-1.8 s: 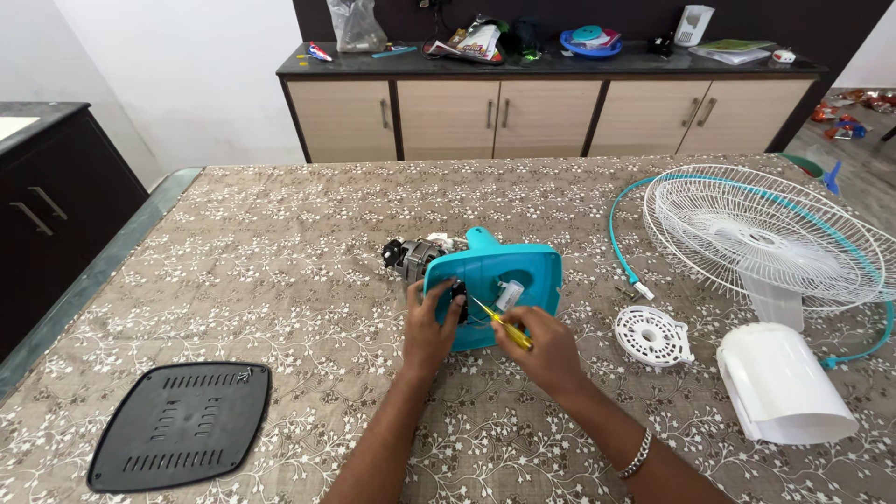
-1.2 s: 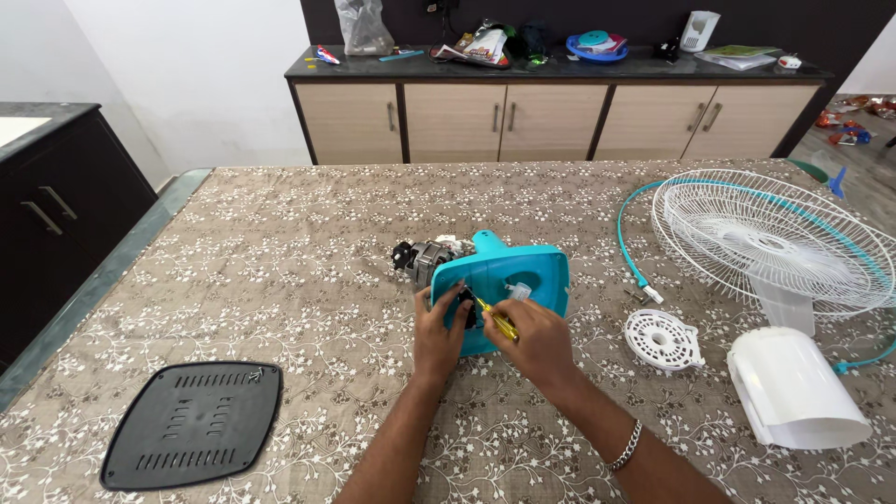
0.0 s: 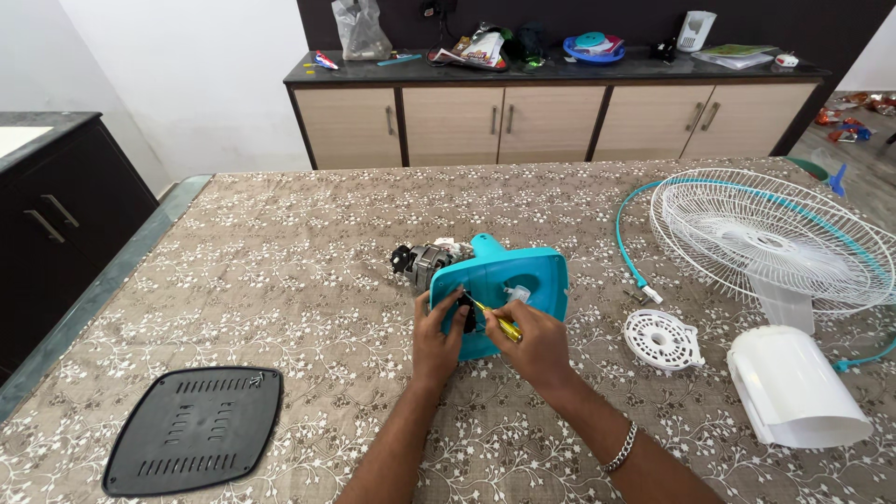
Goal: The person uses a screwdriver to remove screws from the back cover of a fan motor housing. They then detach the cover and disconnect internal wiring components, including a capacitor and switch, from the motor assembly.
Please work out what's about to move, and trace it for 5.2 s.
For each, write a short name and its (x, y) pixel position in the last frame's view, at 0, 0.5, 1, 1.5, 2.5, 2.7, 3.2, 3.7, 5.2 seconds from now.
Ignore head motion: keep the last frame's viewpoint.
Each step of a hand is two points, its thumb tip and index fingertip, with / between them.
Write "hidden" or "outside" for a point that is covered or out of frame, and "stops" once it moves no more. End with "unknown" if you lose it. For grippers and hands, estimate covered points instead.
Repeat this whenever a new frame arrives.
yellow screwdriver: (498, 321) (488, 320) (478, 315) (480, 303) (478, 311) stops
right hand: (487, 317)/(500, 317) (477, 318)/(490, 318) (471, 331)/(472, 319) (482, 319)/(490, 306) (477, 346)/(475, 327) (481, 341)/(476, 331) (483, 347)/(470, 344) (481, 348)/(471, 338) (481, 345)/(469, 337)

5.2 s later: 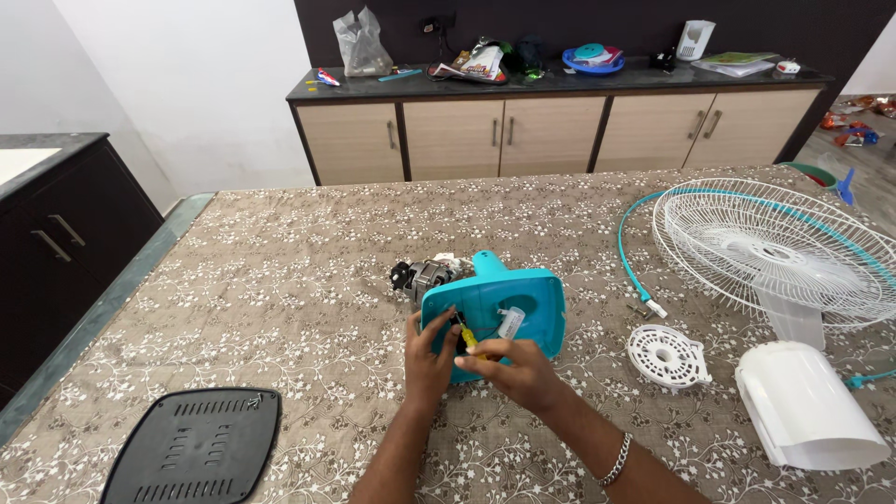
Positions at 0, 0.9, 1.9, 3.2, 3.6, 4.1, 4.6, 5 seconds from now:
yellow screwdriver: (468, 336) (468, 343) (481, 338) (470, 382) (471, 381) (476, 379) (482, 376) (488, 367)
small metal screw: hidden hidden hidden hidden hidden (364, 351) (252, 466) (249, 476)
left hand: (457, 328)/(454, 308) (459, 324)/(454, 307) (454, 318)/(445, 311) (449, 306)/(432, 310) (450, 302)/(437, 308) (364, 351)/(357, 352) (252, 458)/(243, 456) (238, 424)/(222, 413)
right hand: (477, 369)/(464, 361) (472, 382)/(461, 371) (479, 360)/(481, 349) (464, 393)/(466, 378) (465, 392)/(466, 377) (466, 388)/(469, 373) (467, 384)/(468, 368) (476, 375)/(472, 355)

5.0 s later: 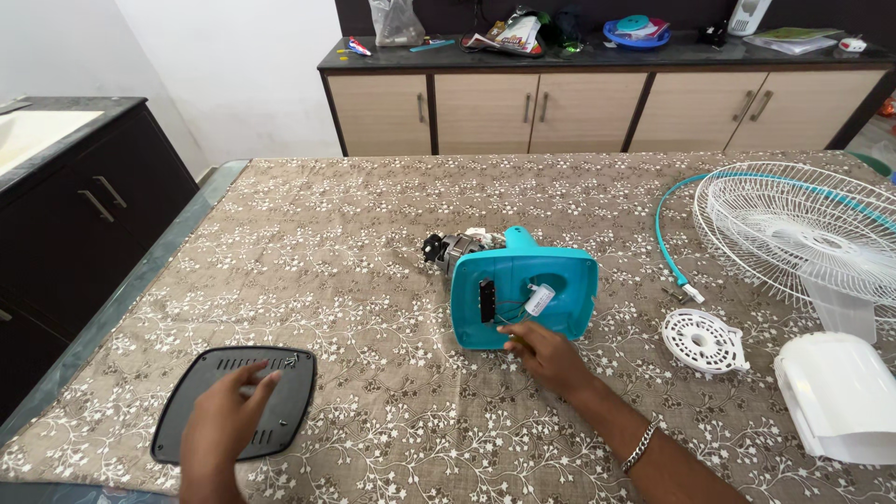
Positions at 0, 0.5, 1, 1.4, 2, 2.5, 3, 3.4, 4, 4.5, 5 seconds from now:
yellow screwdriver: (517, 340) (580, 308) (560, 322) (563, 321) (559, 318) (554, 316) (546, 307) (548, 305) (558, 308) (544, 291) (546, 300)
left hand: (276, 378)/(261, 367) (488, 299)/(487, 285) (522, 293)/(517, 282) (527, 293)/(518, 285) (529, 298)/(527, 287) (525, 296)/(527, 291) (523, 293)/(525, 287) (525, 296)/(528, 290) (526, 289)/(528, 289) (522, 288)/(528, 273) (527, 295)/(526, 281)
right hand: (505, 347)/(501, 327) (597, 300)/(583, 297) (547, 319)/(562, 318) (549, 316)/(563, 317) (545, 315)/(561, 316) (538, 329)/(555, 311) (540, 336)/(547, 320) (542, 321)/(548, 289) (566, 301)/(538, 308) (556, 309)/(553, 289) (551, 313)/(545, 298)

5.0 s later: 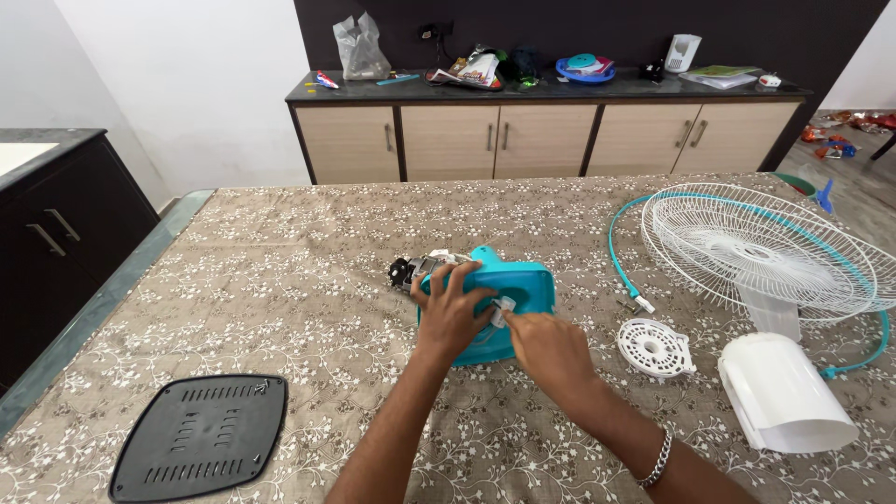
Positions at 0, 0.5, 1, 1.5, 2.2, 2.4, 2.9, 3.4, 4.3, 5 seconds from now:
right hand: (514, 328)/(508, 315) (506, 338)/(492, 312) (505, 341)/(521, 326) (498, 354)/(493, 333) (524, 341)/(517, 327) (517, 344)/(522, 329) (514, 346)/(515, 326) (520, 343)/(520, 330) (510, 348)/(504, 336) (513, 348)/(511, 339)

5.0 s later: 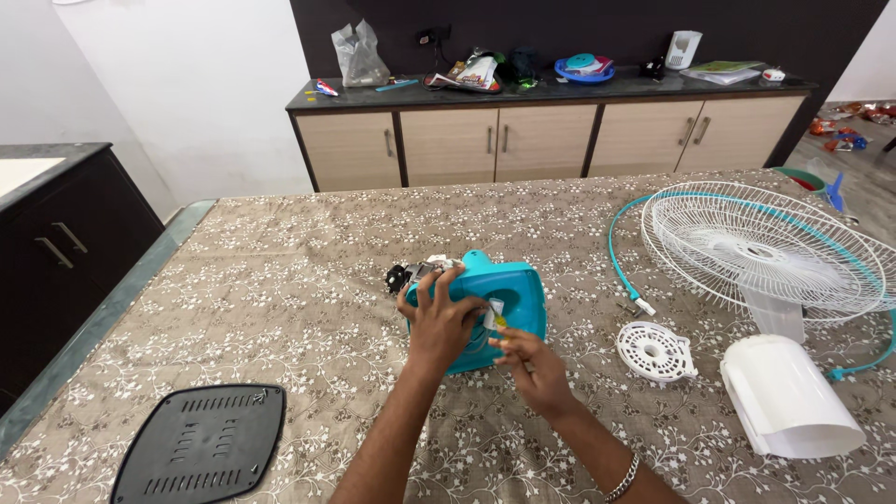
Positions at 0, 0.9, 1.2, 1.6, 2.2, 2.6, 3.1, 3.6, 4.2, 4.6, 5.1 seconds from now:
yellow screwdriver: (501, 325) (517, 352) (513, 358) (535, 390) (534, 393) (531, 379) (523, 360) (526, 352) (522, 356) (520, 358) (517, 361)
white capacitor: (493, 314) (500, 341) (501, 343) (514, 337) (515, 337) (525, 330) (527, 332) (501, 353) stops
black switch block: hidden hidden (450, 323) (450, 323) (450, 323) (450, 323) (450, 322) (451, 324) (455, 327) (455, 326) (470, 346)
left hand: (479, 314)/(479, 311) (488, 339)/(491, 334) (471, 345)/(471, 334) (286, 419)/(284, 409) (241, 444)/(244, 424) (366, 378)/(369, 360) (447, 344)/(431, 309) (451, 332)/(439, 320) (453, 326)/(447, 324) (451, 324)/(447, 320) (464, 345)/(459, 340)
right hand: (508, 354)/(506, 344) (492, 352)/(492, 331) (491, 351)/(487, 343) (502, 343)/(496, 337) (503, 342)/(497, 338) (526, 328)/(513, 341) (515, 336)/(516, 355) (503, 352)/(517, 350) (506, 365)/(506, 346) (507, 365)/(507, 347) (498, 363)/(508, 335)

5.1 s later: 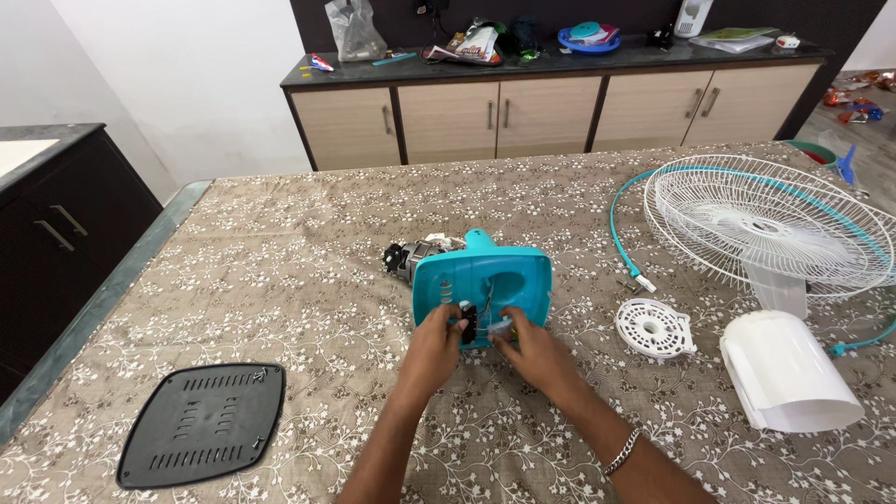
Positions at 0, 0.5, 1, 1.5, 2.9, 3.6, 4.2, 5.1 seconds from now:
yellow screwdriver: (512, 336) (503, 340) (505, 343) (503, 347) (572, 317) (577, 332) stops
black switch block: (466, 322) (474, 334) (441, 323) (445, 325) (442, 339) (446, 339) (452, 351) (460, 357)
left hand: (460, 321)/(455, 316) (463, 323)/(458, 322) (460, 327)/(444, 310) (446, 323)/(446, 313) (451, 341)/(438, 323) (450, 338)/(439, 320) (463, 355)/(445, 328) (453, 335)/(448, 318)
right hand: (494, 338)/(505, 311) (491, 338)/(490, 329) (490, 343)/(496, 336) (485, 351)/(484, 342) (564, 329)/(565, 310) (709, 353)/(691, 322) (811, 402)/(827, 391) (473, 343)/(476, 333)

